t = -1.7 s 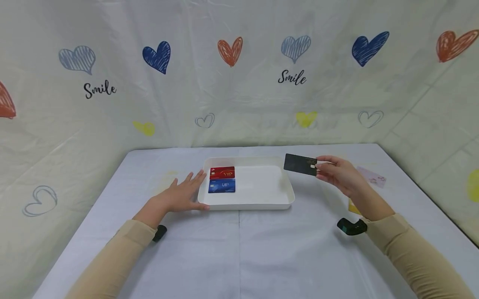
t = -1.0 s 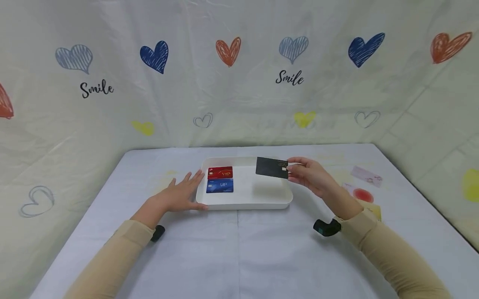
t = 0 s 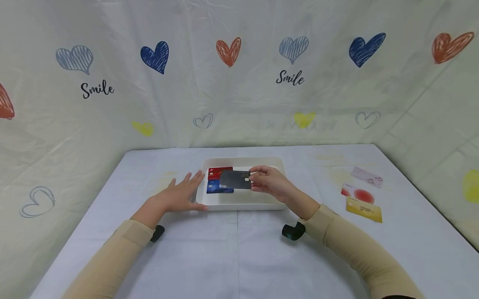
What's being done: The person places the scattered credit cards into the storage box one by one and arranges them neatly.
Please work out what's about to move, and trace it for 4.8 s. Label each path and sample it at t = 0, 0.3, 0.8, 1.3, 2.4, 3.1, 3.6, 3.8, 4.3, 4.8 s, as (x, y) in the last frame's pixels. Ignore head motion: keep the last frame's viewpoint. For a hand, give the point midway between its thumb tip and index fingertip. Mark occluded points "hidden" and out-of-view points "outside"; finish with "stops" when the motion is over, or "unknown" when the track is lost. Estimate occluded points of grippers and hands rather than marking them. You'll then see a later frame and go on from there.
black credit card: (235, 179) (228, 185) (222, 189) (218, 195) stops
right hand: (255, 176) (248, 179) (240, 184) (235, 189) (236, 198) (236, 199) (236, 199) (236, 199) (240, 191) (267, 175)

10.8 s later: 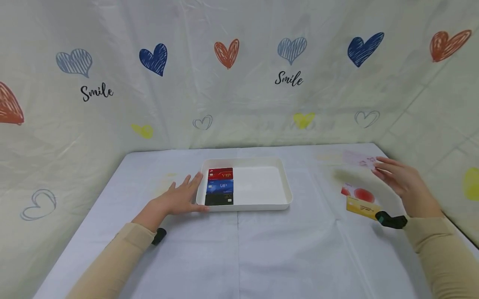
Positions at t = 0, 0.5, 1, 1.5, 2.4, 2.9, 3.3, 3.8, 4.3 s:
pale pink credit card: hidden (333, 157) (306, 159) (282, 166) (252, 168) (242, 170) (241, 169) (244, 169) (246, 171)

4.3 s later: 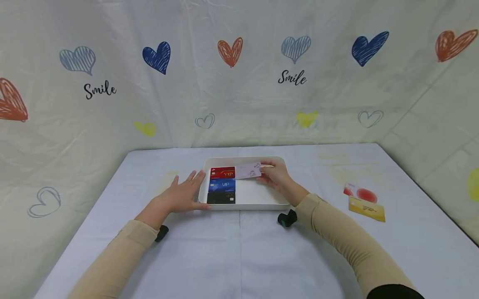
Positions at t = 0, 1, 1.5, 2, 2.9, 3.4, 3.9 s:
right hand: (266, 166) (260, 172) (260, 173) (261, 174) (261, 169) (269, 172) (293, 173)

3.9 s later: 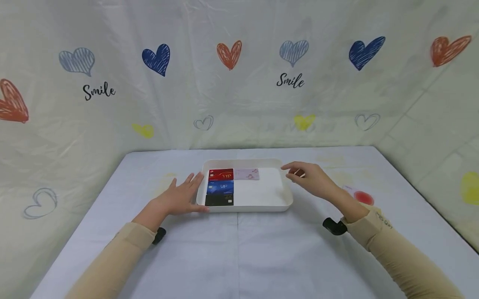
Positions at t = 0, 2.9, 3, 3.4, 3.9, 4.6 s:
gold credit card: hidden (364, 211) (364, 210) (362, 205) (348, 195) (326, 181)
right hand: (291, 174) (383, 210) (384, 208) (382, 202) (369, 190) (346, 176)

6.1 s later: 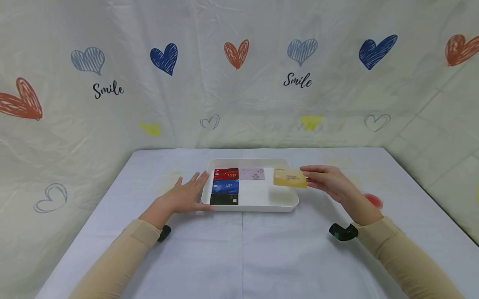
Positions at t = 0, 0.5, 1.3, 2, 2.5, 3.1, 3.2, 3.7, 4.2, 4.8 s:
gold credit card: (290, 178) (274, 179) (251, 176) (253, 186) stops
right hand: (307, 171) (293, 171) (271, 172) (267, 179) (265, 182) (265, 188) (265, 188) (265, 188) (265, 187) (269, 183)

